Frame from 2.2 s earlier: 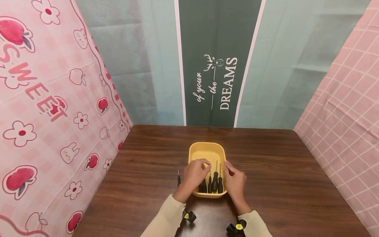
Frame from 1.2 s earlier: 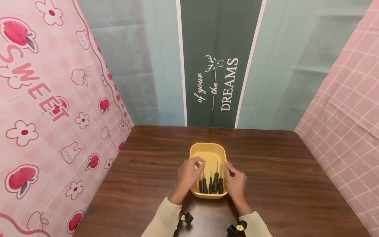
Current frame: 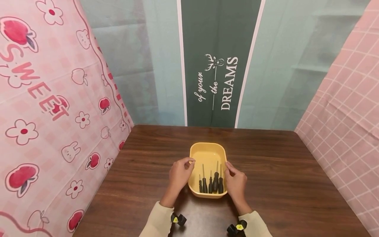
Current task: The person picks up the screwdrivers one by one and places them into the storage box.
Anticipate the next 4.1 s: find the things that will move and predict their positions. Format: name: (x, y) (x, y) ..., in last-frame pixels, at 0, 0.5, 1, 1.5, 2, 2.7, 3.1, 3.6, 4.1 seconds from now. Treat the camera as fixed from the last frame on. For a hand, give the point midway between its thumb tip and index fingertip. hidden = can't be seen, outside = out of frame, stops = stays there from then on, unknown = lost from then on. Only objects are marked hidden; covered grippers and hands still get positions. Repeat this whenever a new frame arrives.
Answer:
left hand: (198, 163) (193, 164) (188, 166) (185, 169) (184, 174) (184, 181) stops

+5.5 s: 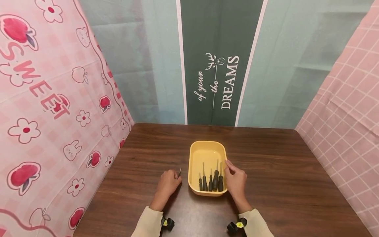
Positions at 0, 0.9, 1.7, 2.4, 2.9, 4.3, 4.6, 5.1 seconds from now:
small black-handled screwdriver: (179, 174) (180, 170) (183, 166) (187, 164) (189, 165) (199, 167) stops
left hand: (181, 182) (183, 174) (186, 171) (189, 168) (192, 167) (202, 169) stops

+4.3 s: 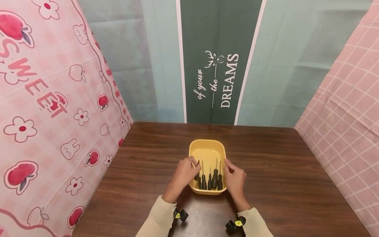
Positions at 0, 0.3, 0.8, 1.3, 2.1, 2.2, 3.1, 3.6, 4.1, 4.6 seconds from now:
small black-handled screwdriver: (198, 166) (199, 166) (201, 166) (203, 168) (205, 171) (205, 171) (204, 172) hidden hidden hidden
left hand: (201, 168) (203, 169) (204, 169) (206, 171) (208, 175) stops

